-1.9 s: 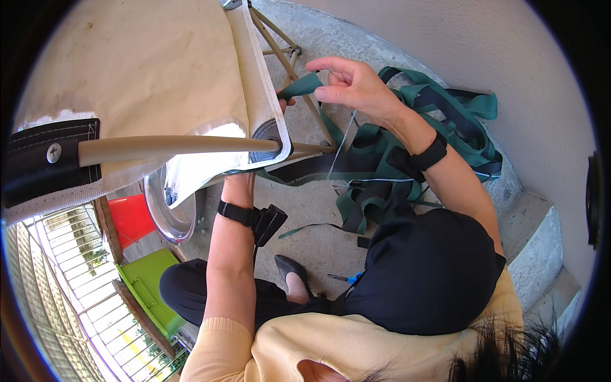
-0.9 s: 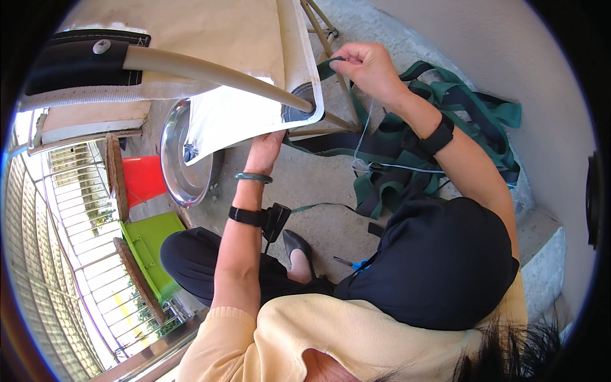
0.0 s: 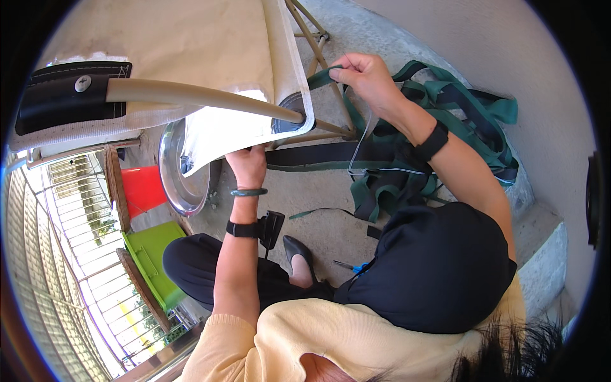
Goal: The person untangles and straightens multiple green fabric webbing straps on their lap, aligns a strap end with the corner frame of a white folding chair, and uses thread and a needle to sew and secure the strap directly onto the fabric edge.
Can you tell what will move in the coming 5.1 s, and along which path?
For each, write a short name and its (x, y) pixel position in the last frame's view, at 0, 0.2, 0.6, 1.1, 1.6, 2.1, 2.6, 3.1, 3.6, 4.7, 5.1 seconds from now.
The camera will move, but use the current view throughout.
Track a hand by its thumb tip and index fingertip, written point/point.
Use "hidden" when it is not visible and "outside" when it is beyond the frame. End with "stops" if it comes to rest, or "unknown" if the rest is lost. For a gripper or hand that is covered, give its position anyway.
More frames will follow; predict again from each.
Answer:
green webbing strap: (321, 78) (324, 86) (304, 148) (309, 148) (311, 161) (294, 170) (293, 166) (290, 163) (318, 137) (318, 130) (326, 135)
needle with white thread: (359, 145) (360, 149) (364, 172) (363, 172) (363, 172) hidden hidden hidden (367, 191) (359, 179) (358, 177)
left hand: (263, 133)/(259, 126) (278, 153)/(272, 152) (314, 156)/(307, 161) (319, 150)/(317, 158) (300, 160)/(323, 154) (277, 175)/(288, 176) (303, 184)/(297, 175) (293, 183)/(286, 173) (332, 156)/(333, 151) (341, 153)/(345, 142) (317, 144)/(327, 129)
right hand: (334, 73)/(334, 73) (338, 84)/(336, 82) (342, 128)/(337, 125) (347, 134)/(341, 132) (347, 137)/(342, 133) (343, 137)/(339, 135) (343, 136)/(339, 134) (343, 136)/(339, 134) (343, 137)/(338, 135) (346, 140)/(341, 135) (349, 135)/(343, 131)

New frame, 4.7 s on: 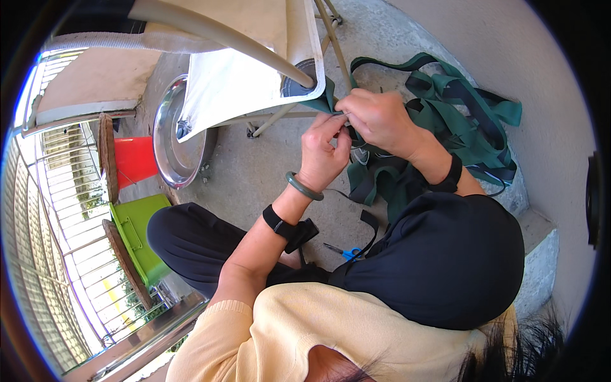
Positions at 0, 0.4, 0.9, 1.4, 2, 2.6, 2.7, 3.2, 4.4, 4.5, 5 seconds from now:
green webbing strap: (323, 103) (331, 108) (335, 104) (354, 123) (352, 128) (350, 130) (350, 130) (349, 131) (347, 121) (347, 135) (359, 144)
needle with white thread: (361, 156) (359, 154) (355, 155) (399, 162) (396, 165) (392, 160) (391, 160) (390, 160) (379, 154) (380, 157) (383, 170)
left hand: (344, 129)/(349, 118) (321, 116)/(331, 104) (325, 108)/(344, 92) (340, 106)/(349, 105) (338, 107)/(350, 109) (339, 110)/(348, 107) (340, 110)/(348, 107) (341, 113)/(349, 108) (348, 117)/(354, 115) (354, 124)/(361, 117) (355, 116)/(358, 111)
right hand: (350, 115)/(346, 109) (354, 111)/(348, 106) (357, 110)/(352, 105) (386, 99)/(379, 98) (368, 108)/(364, 104) (370, 110)/(361, 105) (369, 109)/(360, 105) (362, 107)/(359, 109) (351, 108)/(354, 106) (348, 107)/(349, 102) (346, 126)/(344, 123)

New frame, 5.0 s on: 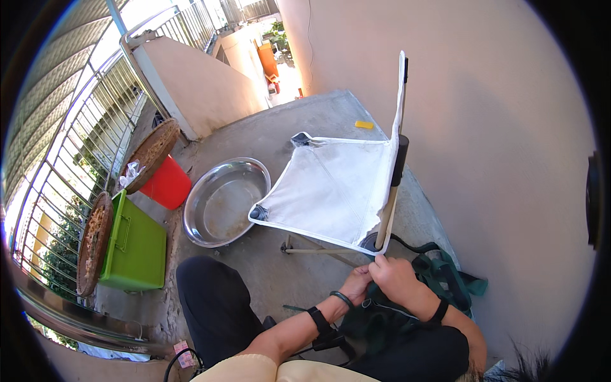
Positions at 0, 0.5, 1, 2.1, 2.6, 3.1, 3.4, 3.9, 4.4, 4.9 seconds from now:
green webbing strap: (372, 289) (376, 256) (369, 274) (373, 277) (374, 277) (376, 278) (372, 278) stops
needle with white thread: (390, 308) (423, 301) (451, 293) (389, 296) (390, 274) (457, 279) (458, 283) (407, 292) (390, 280) (389, 279)
right hand: (378, 275)/(378, 273) (365, 286)/(369, 283) (543, 312)/(537, 313) (389, 285)/(388, 284) (395, 282)/(396, 284) (527, 288)/(524, 291) (534, 296)/(532, 300) (431, 273)/(424, 271) (395, 272)/(390, 268) (396, 275)/(389, 271)

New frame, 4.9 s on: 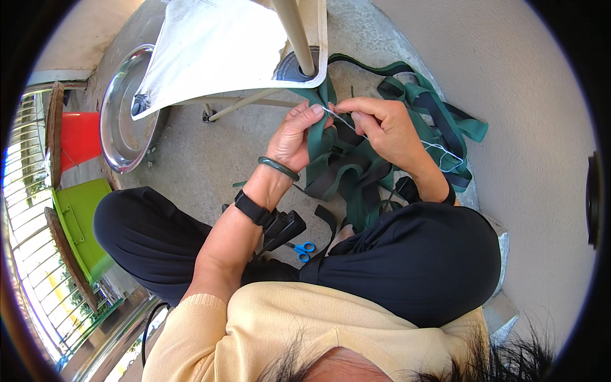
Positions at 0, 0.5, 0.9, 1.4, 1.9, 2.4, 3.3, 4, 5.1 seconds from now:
green webbing strap: (317, 132) (317, 131) (317, 132) (322, 130) (321, 129) (327, 137) (330, 123) (327, 124) (313, 128)
needle with white thread: (346, 123) (346, 123) (344, 125) (357, 134) (336, 118) (381, 166) (484, 168) (398, 164) (349, 136)
left hand: (321, 108)/(327, 107) (320, 109)/(326, 106) (319, 111)/(326, 108) (323, 109)/(326, 107) (325, 110)/(327, 107) (329, 106)/(330, 104) (333, 101)/(335, 101) (332, 101)/(334, 97) (313, 109)/(320, 106)
right hand: (356, 116)/(342, 110) (352, 111)/(342, 106) (345, 107)/(340, 107) (344, 107)/(342, 104) (337, 106)/(340, 104) (328, 115)/(327, 114) unknown

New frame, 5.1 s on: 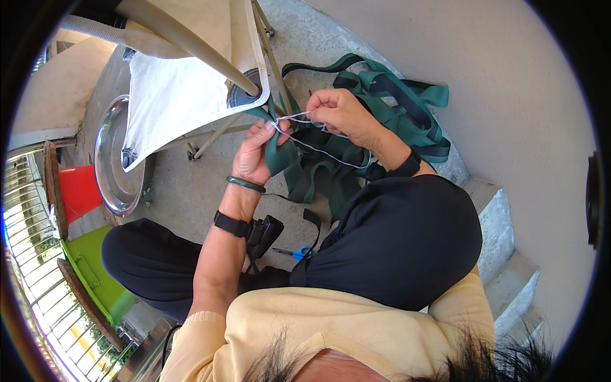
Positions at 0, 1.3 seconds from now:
right hand: (312, 116)/(313, 119) (337, 143)/(337, 153)

